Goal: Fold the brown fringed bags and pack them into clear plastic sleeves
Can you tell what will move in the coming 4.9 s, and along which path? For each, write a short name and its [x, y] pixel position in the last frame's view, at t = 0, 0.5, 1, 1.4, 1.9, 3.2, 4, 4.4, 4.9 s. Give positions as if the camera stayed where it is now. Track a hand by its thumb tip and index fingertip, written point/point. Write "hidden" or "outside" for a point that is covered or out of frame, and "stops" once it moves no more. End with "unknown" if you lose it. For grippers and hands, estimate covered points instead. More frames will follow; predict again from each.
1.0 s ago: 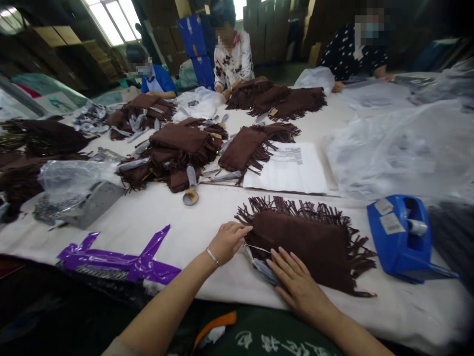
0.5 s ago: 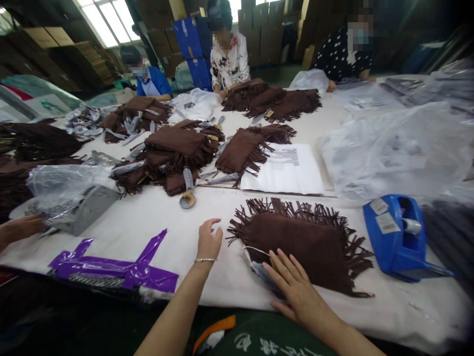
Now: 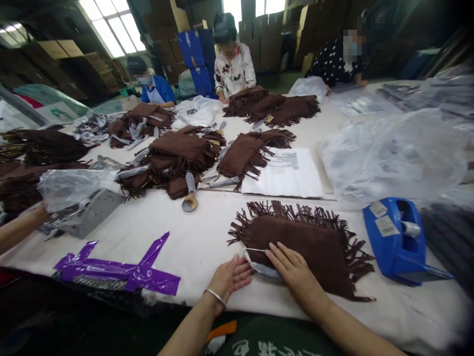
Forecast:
brown fringed bag: [298, 249] [298, 253] [309, 255] [302, 256] [301, 254] [310, 256] [311, 251] [304, 250] [312, 250]
left hand: [239, 254]/[250, 259] [242, 227]/[258, 227] [265, 252]/[260, 224] [228, 237]/[232, 232] [257, 262]/[263, 257] [258, 232]/[258, 223] [299, 263]/[301, 245] [327, 296]/[350, 275] [317, 288]/[347, 279]
right hand: [288, 268]/[268, 253] [295, 280]/[273, 266] [295, 285]/[276, 271] [299, 286]/[276, 270] [303, 281]/[275, 267] [305, 287]/[278, 272] [325, 320]/[304, 294] [426, 318]/[393, 310] [407, 256]/[357, 238]

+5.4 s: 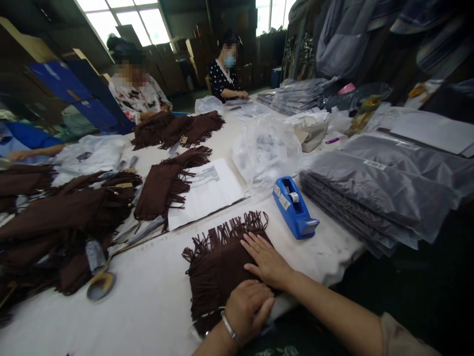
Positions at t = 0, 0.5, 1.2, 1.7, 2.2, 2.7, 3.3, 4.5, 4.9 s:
brown fringed bag: [226, 269] [237, 274] [229, 264] [224, 279] [234, 277] [235, 283] [224, 269] [239, 254] [231, 248]
left hand: [276, 305]/[282, 299] [168, 282]/[183, 283] [202, 229]/[219, 232] [174, 271]/[190, 262] [201, 276]/[209, 266] [209, 303]/[217, 292] [95, 315]/[97, 308] [194, 216]/[194, 219] [205, 214]/[201, 218]
right hand: [245, 267]/[239, 243] [277, 226]/[270, 233] [227, 228]/[223, 235] [248, 214]/[246, 222] [211, 229]/[213, 243] [226, 247]/[217, 244] [221, 291]/[205, 283] [211, 281]/[199, 279] [212, 217]/[213, 217]

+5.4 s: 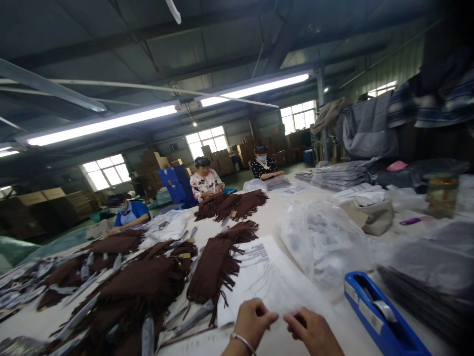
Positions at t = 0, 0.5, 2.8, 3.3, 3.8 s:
clear plastic sleeve: [270, 282] [270, 291] outside outside outside
left hand: [276, 316]/[270, 321] [263, 308]/[270, 311] outside outside [201, 351]/outside
right hand: [285, 313]/[289, 329] [281, 336]/[273, 326] unknown

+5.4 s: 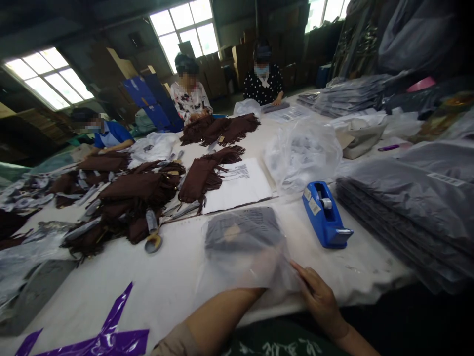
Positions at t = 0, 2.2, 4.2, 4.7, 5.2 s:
right hand: [300, 282]/[293, 264] [307, 171]/[304, 171] [301, 150]/[299, 150] [230, 291]/[228, 290] unknown

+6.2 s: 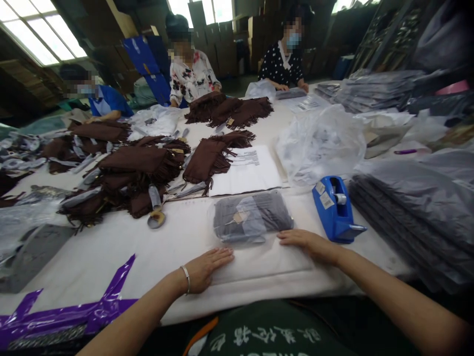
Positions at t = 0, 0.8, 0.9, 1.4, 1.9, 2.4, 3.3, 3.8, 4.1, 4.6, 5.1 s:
brown fringed bag: [252, 218] [252, 218] [252, 218] [252, 218] [258, 241] [263, 244] [260, 245] [260, 246] [259, 246] [259, 244] [256, 243]
clear plastic sleeve: [255, 235] [257, 243] [258, 244] [258, 247] [258, 246] [262, 247] [258, 246] stops
left hand: [209, 279]/[233, 258] [200, 268]/[210, 256] [200, 285]/[213, 261] [206, 287]/[221, 267] [210, 254]/[213, 258] [244, 243]/[244, 234] [251, 239]/[247, 240] stops
right hand: [300, 247]/[281, 245] [309, 253]/[308, 261] [309, 252]/[307, 258] [310, 253]/[307, 259] [308, 256]/[307, 262] [304, 251]/[307, 260] [377, 223]/[364, 219] [374, 232]/[366, 230] [368, 228]/[378, 217] [296, 242]/[291, 218] [273, 232]/[266, 209]

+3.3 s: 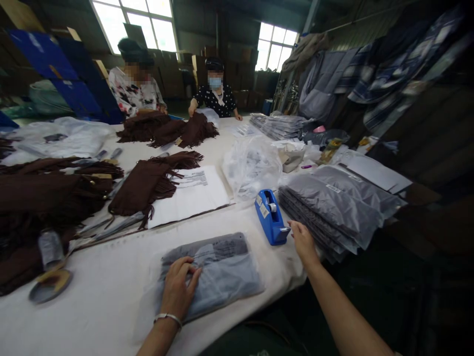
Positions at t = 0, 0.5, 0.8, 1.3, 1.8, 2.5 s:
brown fringed bag: [209, 275] [207, 274] [205, 272] [170, 277] [165, 276] [124, 304]
left hand: [199, 272]/[195, 275] [199, 272]/[195, 275] [199, 271]/[195, 275] [196, 273]/[194, 277] [195, 273]/[194, 276] [173, 283]/[170, 289]
right hand: [294, 225]/[288, 223] [294, 232]/[290, 232] [289, 231]/[294, 220] [241, 260]/[234, 238] [223, 255]/[213, 232] [175, 282]/[188, 281]

